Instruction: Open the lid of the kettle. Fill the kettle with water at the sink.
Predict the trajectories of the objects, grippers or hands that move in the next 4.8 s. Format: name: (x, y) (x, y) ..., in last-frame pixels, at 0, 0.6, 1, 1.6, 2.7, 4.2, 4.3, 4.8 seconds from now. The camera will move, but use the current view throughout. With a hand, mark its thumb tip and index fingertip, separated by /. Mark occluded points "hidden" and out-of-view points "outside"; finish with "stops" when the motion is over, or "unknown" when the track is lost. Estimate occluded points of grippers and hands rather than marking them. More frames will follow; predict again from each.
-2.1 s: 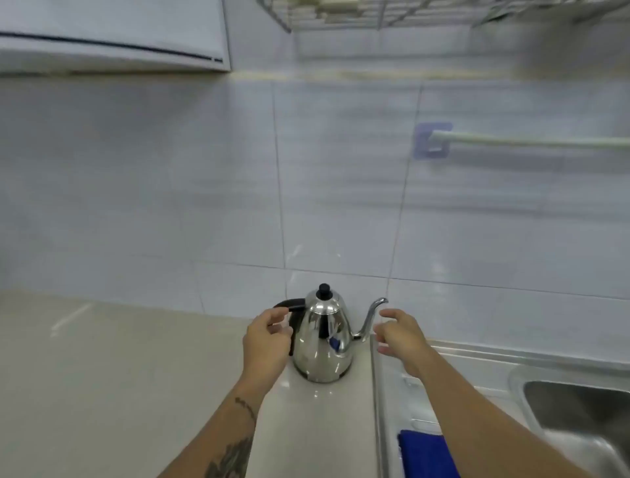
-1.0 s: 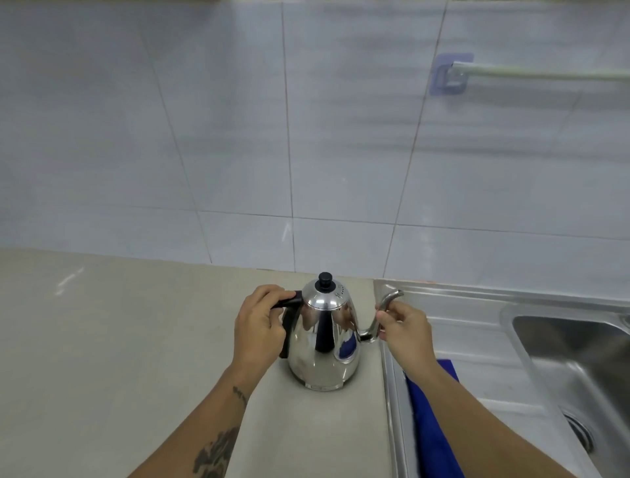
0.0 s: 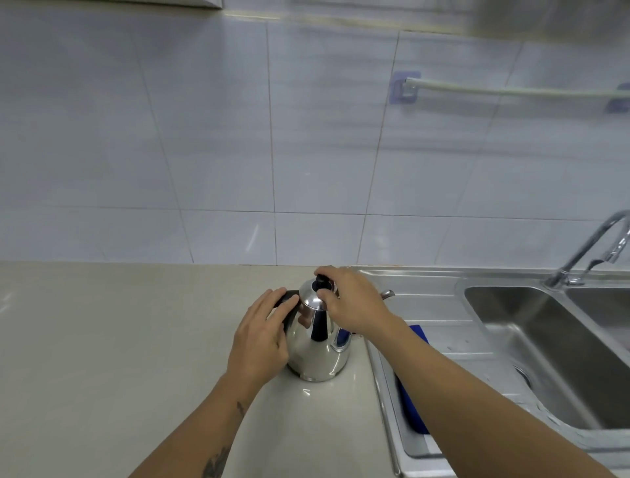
stainless steel gooseneck kettle: (318, 341) (318, 341) (318, 341) (318, 333) (492, 337) outside outside outside
steel kettle lid with black knob: (320, 290) (329, 268) (327, 406) (334, 412) (334, 412) hidden hidden hidden
chrome faucet lever: (594, 266) (594, 266) (594, 266) (594, 266) (594, 266) (594, 266) (594, 266) (612, 269)
left hand: (275, 328)/(293, 298) (277, 329)/(294, 298) (271, 325)/(293, 297) (275, 325)/(296, 295) (442, 280)/(473, 271) (580, 295)/(618, 283) (581, 295)/(618, 284) (570, 296)/(596, 282)
right hand: (321, 289)/(316, 270) (343, 261)/(334, 264) (330, 401)/(323, 390) (377, 324)/(382, 307) (565, 309)/(566, 297) outside outside/(628, 264) (625, 271)/(601, 265)

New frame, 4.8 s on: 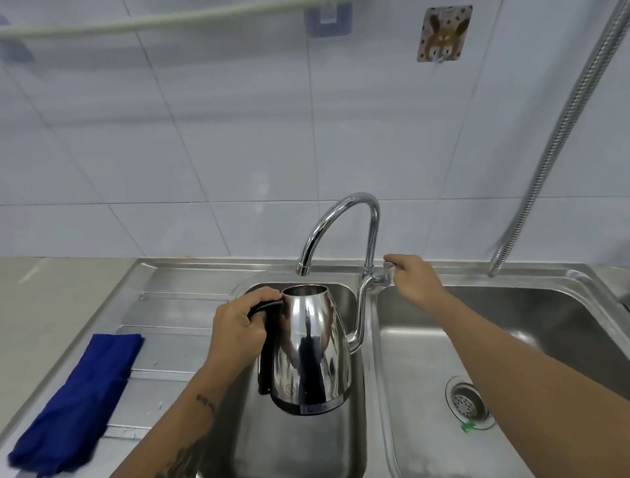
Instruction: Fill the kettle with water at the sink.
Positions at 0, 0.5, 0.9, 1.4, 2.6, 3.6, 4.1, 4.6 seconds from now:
stainless steel gooseneck kettle: (308, 351) (282, 354) (279, 353) (283, 352) (295, 352) (295, 344) stops
chrome faucet lever: (389, 268) (370, 285) (364, 291) (364, 291) hidden (384, 290) (384, 289) (386, 266)
left hand: (259, 313)/(283, 298) (238, 312)/(257, 298) (231, 311)/(248, 297) (235, 311)/(250, 299) (245, 311)/(268, 298) (254, 303)/(274, 289) (258, 305)/(279, 290) (252, 307)/(274, 290)
right hand: (400, 272)/(386, 262) (376, 316)/(362, 287) (339, 322)/(327, 316) (347, 317)/(336, 312) (360, 321)/(352, 314) (382, 298)/(374, 289) (379, 297)/(376, 289) (386, 256)/(387, 271)

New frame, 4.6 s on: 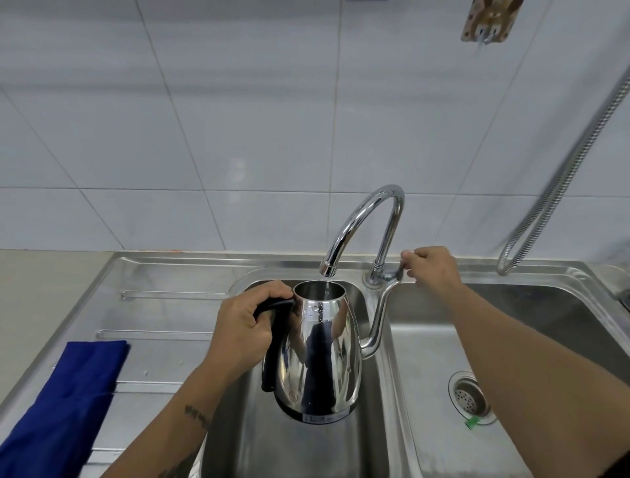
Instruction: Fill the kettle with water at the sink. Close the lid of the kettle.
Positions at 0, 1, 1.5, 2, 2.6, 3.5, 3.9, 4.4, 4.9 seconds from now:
stainless steel gooseneck kettle: (318, 353) (288, 421) outside outside outside outside outside stops
left hand: (265, 312)/(293, 295) (202, 381)/(228, 384) outside outside outside outside outside outside outside
right hand: (402, 255)/(403, 271) (378, 393)/(364, 376) outside (28, 459)/outside outside outside outside outside outside

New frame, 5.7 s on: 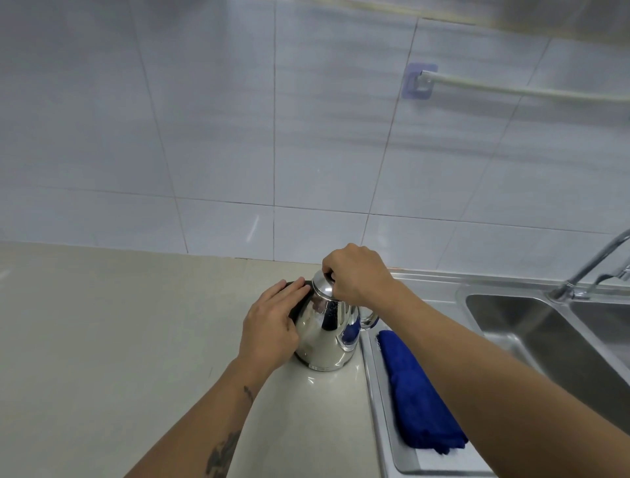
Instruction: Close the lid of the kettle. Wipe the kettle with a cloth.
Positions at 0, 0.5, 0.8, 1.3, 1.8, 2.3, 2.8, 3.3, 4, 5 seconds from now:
stainless steel gooseneck kettle: (327, 330) (327, 330) (327, 330) (327, 330) (327, 330) (336, 329) (317, 328) (327, 333) (312, 336) (310, 338)
blue cloth: (418, 396) (418, 396) (418, 396) (418, 396) (416, 386) (422, 391) (334, 327) (332, 352) (341, 338) (340, 347)
left hand: (278, 319)/(307, 285) (281, 312)/(307, 284) (284, 312)/(309, 282) (288, 309)/(312, 282) (298, 321)/(327, 273) (302, 323)/(331, 282) (298, 316)/(331, 292) (311, 318)/(332, 287) (281, 316)/(316, 285) (275, 320)/(311, 290)
right hand: (339, 275)/(331, 275) (325, 286)/(317, 281) (325, 286)/(318, 271) (352, 324)/(330, 274) (398, 390)/(399, 358) (410, 381)/(416, 345) (339, 322)/(358, 293) (324, 371)/(365, 331) (340, 353)/(356, 301) (341, 350)/(354, 296)

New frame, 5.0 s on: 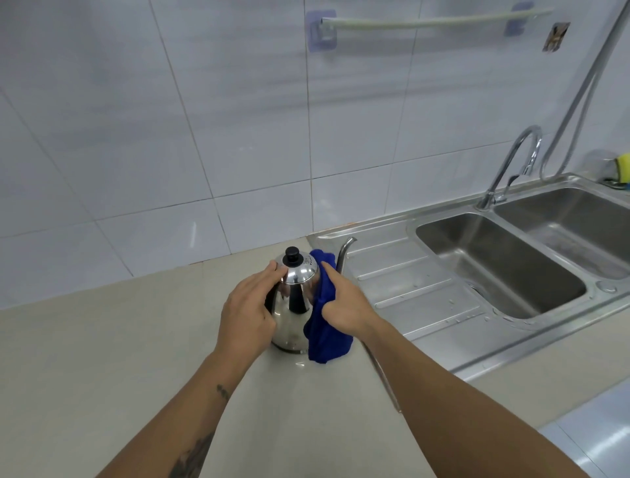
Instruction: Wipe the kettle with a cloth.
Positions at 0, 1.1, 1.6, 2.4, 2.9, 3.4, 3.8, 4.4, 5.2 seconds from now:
stainless steel gooseneck kettle: (294, 312) (288, 306) (290, 305) (281, 316) (280, 314) (279, 316) (279, 314) (276, 307) (283, 308)
steel kettle lid with black knob: (294, 264) (288, 263) (287, 260) (277, 266) (277, 267) (276, 269) (276, 268) (269, 261) (277, 261)
blue cloth: (326, 309) (310, 311) (313, 336) (308, 293) (300, 287) (298, 308) (306, 337) (320, 322) (311, 283)
left hand: (255, 308)/(281, 267) (278, 313)/(287, 276) (280, 310)/(286, 276) (230, 312)/(257, 269) (269, 326)/(273, 271) (266, 301)/(272, 271) (281, 286)/(272, 274) (274, 285)/(266, 261) (283, 276)/(284, 245)
right hand: (327, 312)/(323, 259) (305, 335)/(324, 278) (318, 339)/(314, 301) (318, 309)/(306, 257) (304, 315)/(305, 257) (292, 321)/(297, 267) (319, 339)/(312, 303) (329, 315)/(320, 289) (312, 274)/(301, 241)

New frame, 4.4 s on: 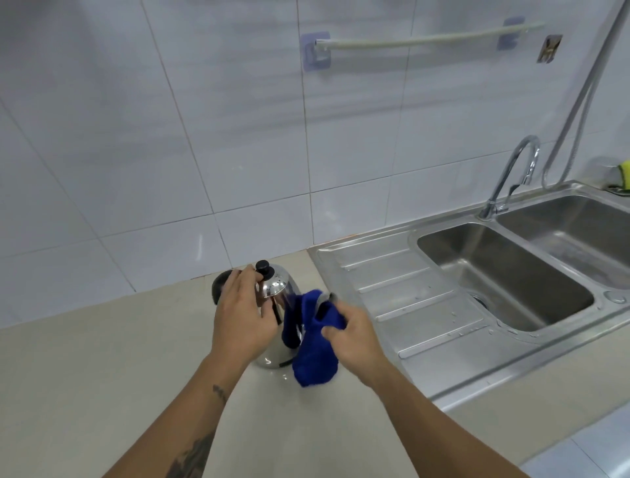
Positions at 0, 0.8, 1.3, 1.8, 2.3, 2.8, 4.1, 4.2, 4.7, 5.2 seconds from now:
stainless steel gooseneck kettle: (274, 322) (282, 321) (296, 322) (299, 321) (312, 315) (314, 309) (309, 308) (309, 308) (312, 305) (314, 313)
steel kettle lid with black knob: (267, 276) (275, 276) (291, 279) (301, 278) (306, 274) (303, 272) (296, 271) (295, 271) (296, 269) (299, 274)
blue cloth: (316, 338) (305, 301) (324, 306) (327, 326) (330, 314) (327, 302) (336, 319) (330, 310) (341, 335) (338, 307)
left hand: (270, 301)/(263, 277) (280, 291)/(280, 260) (286, 298)/(297, 263) (305, 281)/(297, 254) (308, 278)/(302, 265) (302, 282)/(310, 261) (301, 284)/(301, 265) (300, 285)/(300, 267) (301, 277)/(300, 260) (305, 283)/(303, 265)
right hand: (326, 330)/(317, 304) (309, 289)/(298, 256) (326, 295)/(316, 261) (331, 307)/(329, 277) (336, 299)/(317, 281) (329, 298)/(318, 265) (337, 303)/(326, 278) (336, 302)/(322, 274) (340, 317)/(326, 304) (339, 295)/(324, 274)

